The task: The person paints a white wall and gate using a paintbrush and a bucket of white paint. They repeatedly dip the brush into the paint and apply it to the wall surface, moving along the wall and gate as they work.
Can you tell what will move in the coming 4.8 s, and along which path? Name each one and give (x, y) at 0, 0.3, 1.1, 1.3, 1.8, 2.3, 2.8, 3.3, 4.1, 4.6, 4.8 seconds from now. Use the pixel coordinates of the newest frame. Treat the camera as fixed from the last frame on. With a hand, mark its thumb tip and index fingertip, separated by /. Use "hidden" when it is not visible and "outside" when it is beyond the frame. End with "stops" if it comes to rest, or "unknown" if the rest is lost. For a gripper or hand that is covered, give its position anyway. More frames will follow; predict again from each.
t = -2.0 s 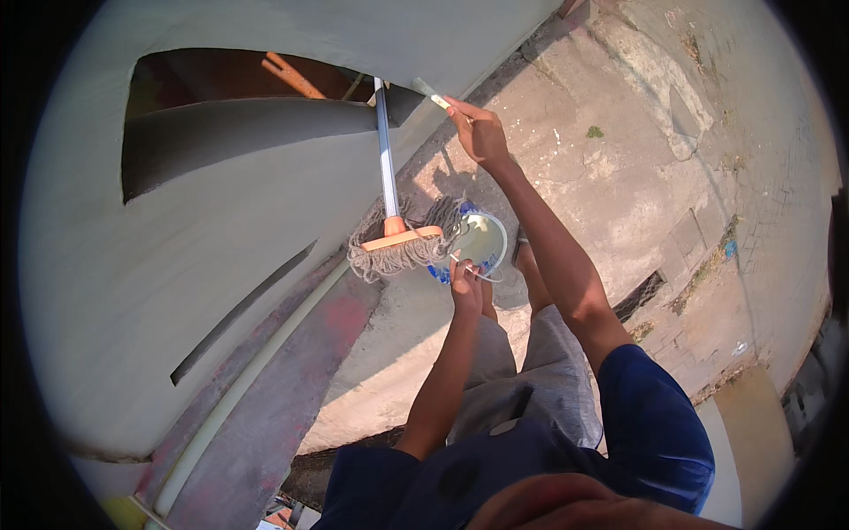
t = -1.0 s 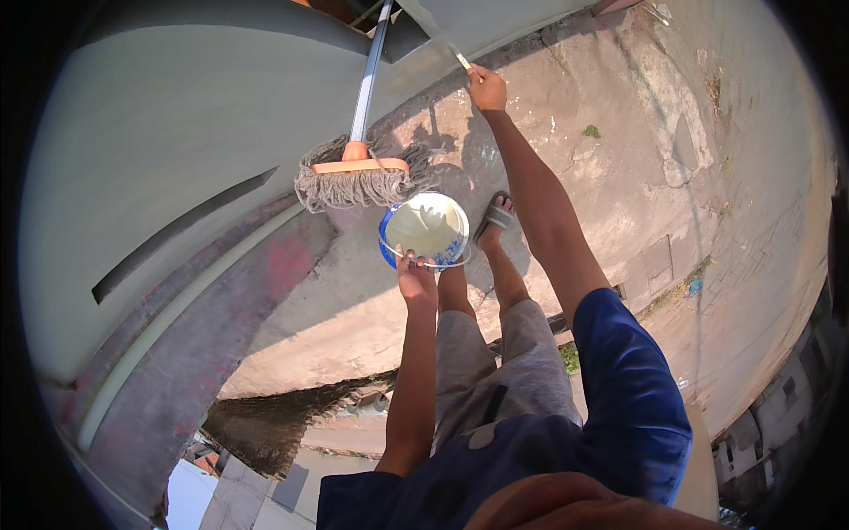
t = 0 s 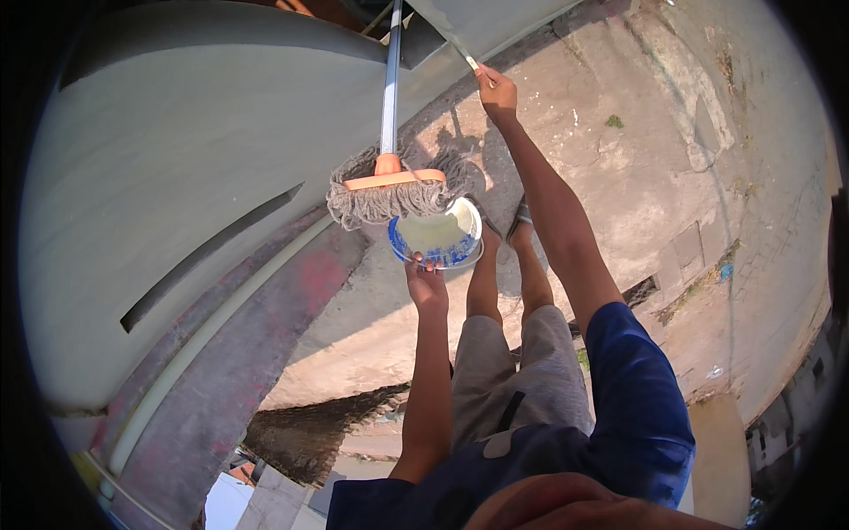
paintbrush with pale handle: (471, 62) (456, 19) outside outside hidden outside hidden outside outside hidden outside
blue paint bucket: (435, 232) (433, 239) (376, 284) (372, 315) (407, 350) (444, 344) (418, 310) (402, 300) (438, 364) (473, 357) (469, 354)
left hand: (415, 258)/(412, 252) (410, 262)/(405, 256) (358, 313)/(357, 308) (357, 340)/(355, 330) (394, 369)/(391, 360) (424, 366)/(424, 357) (399, 336)/(398, 327) (381, 333)/(383, 327) (417, 393)/(429, 404) (449, 385)/(458, 393) (442, 378)/(450, 383)
right hand: (476, 69)/(477, 64) (467, 33)/(463, 22) outside outside/(462, 7) unknown

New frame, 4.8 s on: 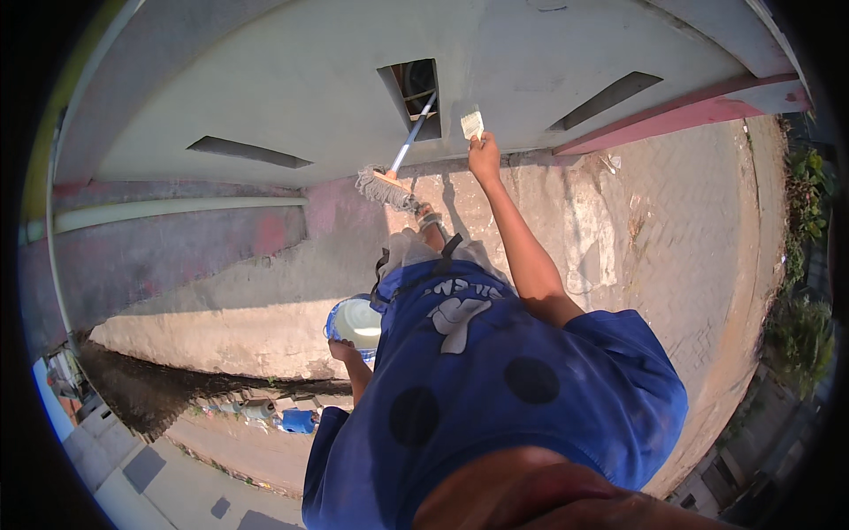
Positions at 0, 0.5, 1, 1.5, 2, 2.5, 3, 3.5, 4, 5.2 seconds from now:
paintbrush with pale handle: (474, 129) (530, 27) (507, 38) (483, 67) (446, 47) (486, 139) (463, 147) (452, 162) (452, 144) (489, 99)
blue paint bucket: (356, 326) (338, 293) (337, 285) (334, 291) (335, 297) (336, 309) (359, 291) (400, 259) (405, 239) (417, 243)
left hand: (329, 336)/(334, 341) (314, 312)/(320, 316) (312, 299)/(318, 303) (312, 308)/(317, 312) (315, 315)/(321, 317) (314, 324)/(319, 327) (343, 323)/(345, 324) (384, 279)/(381, 273) (395, 249)/(386, 242) (412, 249)/(404, 241)
right hand: (473, 131)/(477, 131) (524, 53)/(514, 51) (511, 71)/(501, 67) (492, 82)/(478, 81) (460, 65)/(454, 48) (488, 137)/(501, 125) (460, 154)/(463, 145) (453, 167)/(454, 161) (456, 148)/(451, 150) (481, 122)/(480, 107)

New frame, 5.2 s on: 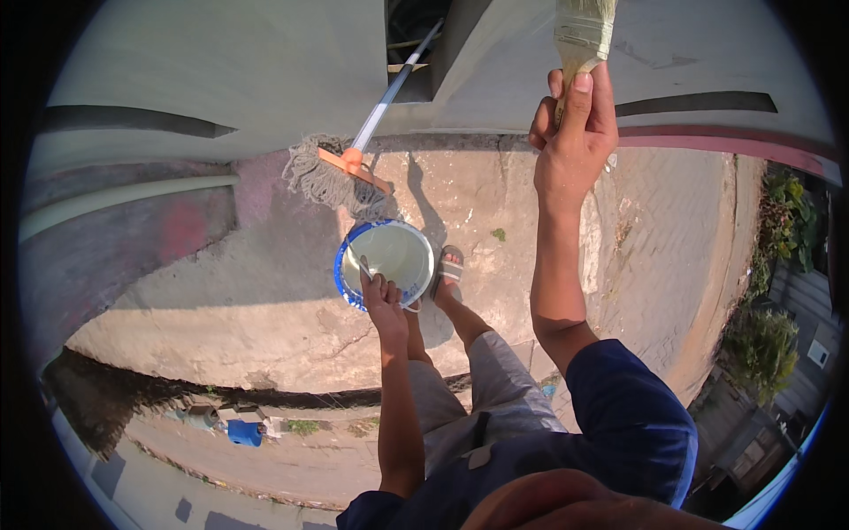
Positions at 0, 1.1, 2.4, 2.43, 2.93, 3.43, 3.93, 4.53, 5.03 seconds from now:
paintbrush with pale handle: (582, 45) (449, 116) (557, 71) (536, 65) (513, 66) (541, 43) outside hidden hidden
blue paint bucket: (385, 264) (386, 266) (408, 270) (409, 272) (402, 319) (378, 386) (354, 451) (439, 521) (384, 497)
left hand: (377, 276)/(364, 259) (364, 283)/(376, 277) (386, 283)/(396, 281) (386, 285)/(397, 283) (366, 337)/(380, 339) (327, 414)/(334, 408) (358, 526)/(290, 458) outside/(312, 512) outside/(258, 488)
right hand: (562, 83)/(555, 56) (450, 122)/(454, 117) (532, 110)/(533, 91) (530, 109)/(533, 89) (498, 111)/(499, 93) (539, 83)/(543, 61) (655, 37)/(643, 7) unknown

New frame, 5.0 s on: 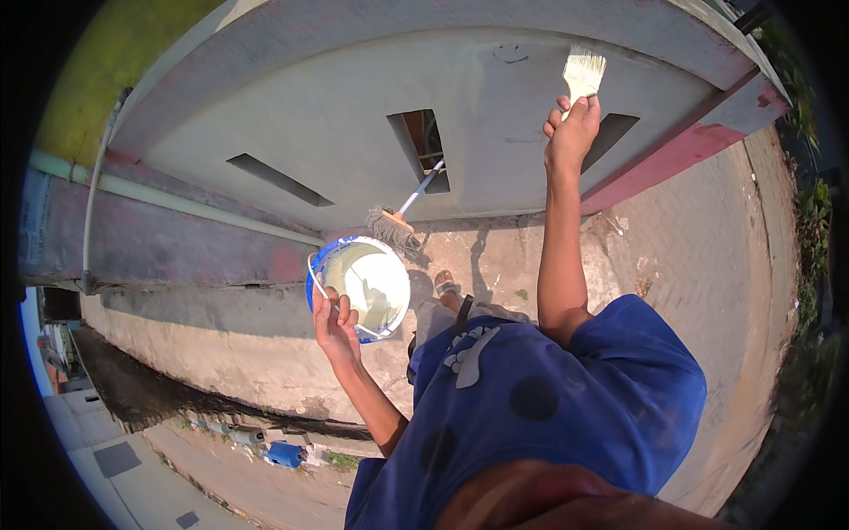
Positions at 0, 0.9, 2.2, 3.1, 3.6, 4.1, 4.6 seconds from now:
paintbrush with pale handle: (582, 82) (462, 86) (425, 266) (549, 254) (689, 169) (571, 113) (693, 137)
blue paint bucket: (358, 288) (341, 283) (399, 284) (521, 258) (534, 257) (466, 320) (421, 358)
left hand: (327, 301)/(320, 274) (306, 287)/(308, 265) (405, 301)/(397, 263) (537, 267)/(525, 235) (511, 258)/(498, 227) (438, 337)/(416, 313) (375, 375)/(382, 365)
right hand: (578, 94)/(570, 81) (472, 102)/(478, 85) (437, 288)/(439, 280) (564, 266)/(553, 265) (692, 192)/(678, 176) (572, 139)/(560, 134) (693, 157)/(695, 145)

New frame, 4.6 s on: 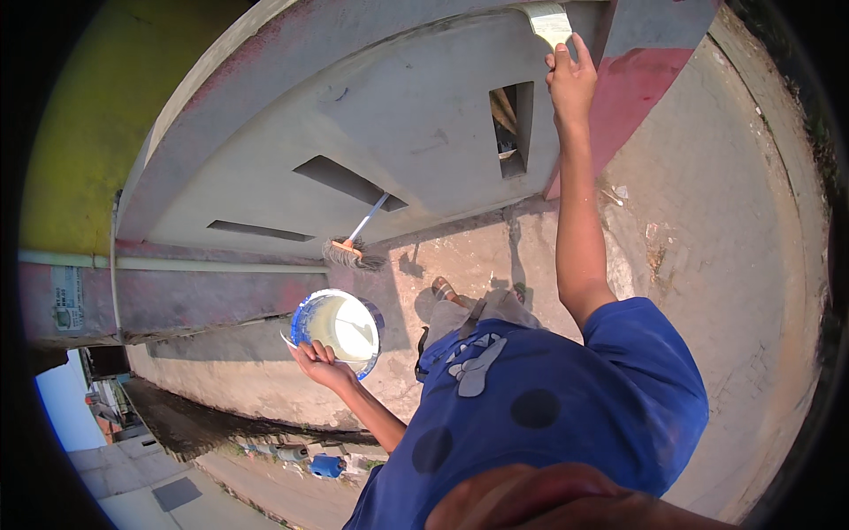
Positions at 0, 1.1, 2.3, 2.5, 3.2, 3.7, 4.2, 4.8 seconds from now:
paintbrush with pale handle: (553, 28) (419, 55) (571, 17) (521, 25) (576, 32) (369, 311) (381, 306) (382, 296)
blue paint bucket: (337, 334) (315, 305) (364, 281) (372, 286) (341, 318) (321, 328) (331, 334) (352, 309)
left hand: (293, 348)/(300, 340) (280, 317)/(287, 310) (299, 296)/(306, 279) (311, 294)/(315, 270) (303, 334)/(312, 313) (326, 331)/(330, 306) (344, 340)/(343, 317) (364, 312)/(361, 289)
right hand: (558, 47)/(569, 37) (413, 75)/(419, 75) (576, 34)/(561, 36) (515, 42)/(501, 51) (571, 40)/(566, 42) (382, 317)/(390, 316) (382, 308)/(390, 303) (398, 299)/(403, 304)

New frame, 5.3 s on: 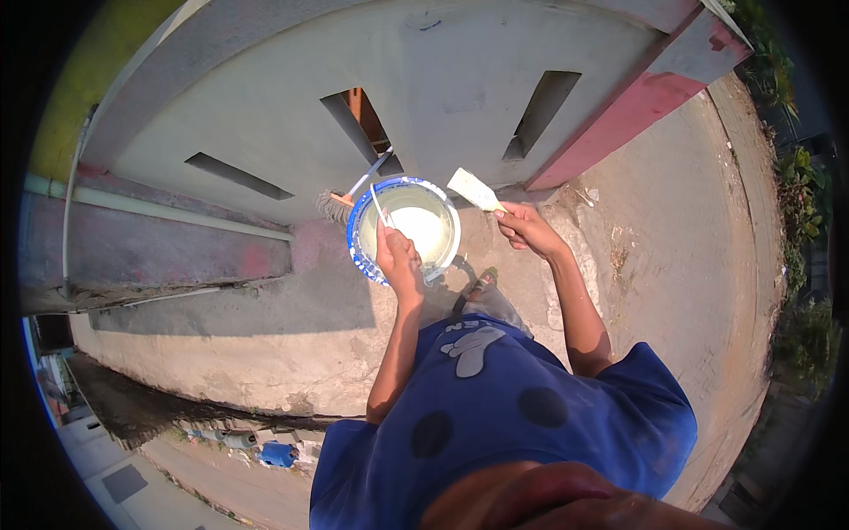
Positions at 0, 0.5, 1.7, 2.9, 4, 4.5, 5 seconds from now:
paintbrush with pale handle: (480, 195) (432, 48) (627, 69) (407, 39) (664, 69) (646, 67) (648, 46)
blue paint bucket: (403, 231) (382, 225) (454, 207) (366, 252) (343, 236) (362, 220) (364, 211)
left hand: (391, 229)/(386, 210) (361, 222)/(354, 207) (408, 208)/(419, 218) (338, 253)/(340, 244) (312, 238)/(302, 227) (326, 228)/(330, 219) (332, 216)/(333, 203)
right hand: (496, 212)/(483, 209) (455, 55)/(428, 76) (634, 87)/(611, 82) (417, 55)/(409, 57) (665, 81)/(660, 83) (640, 80)/(642, 81) (648, 66)/(648, 55)

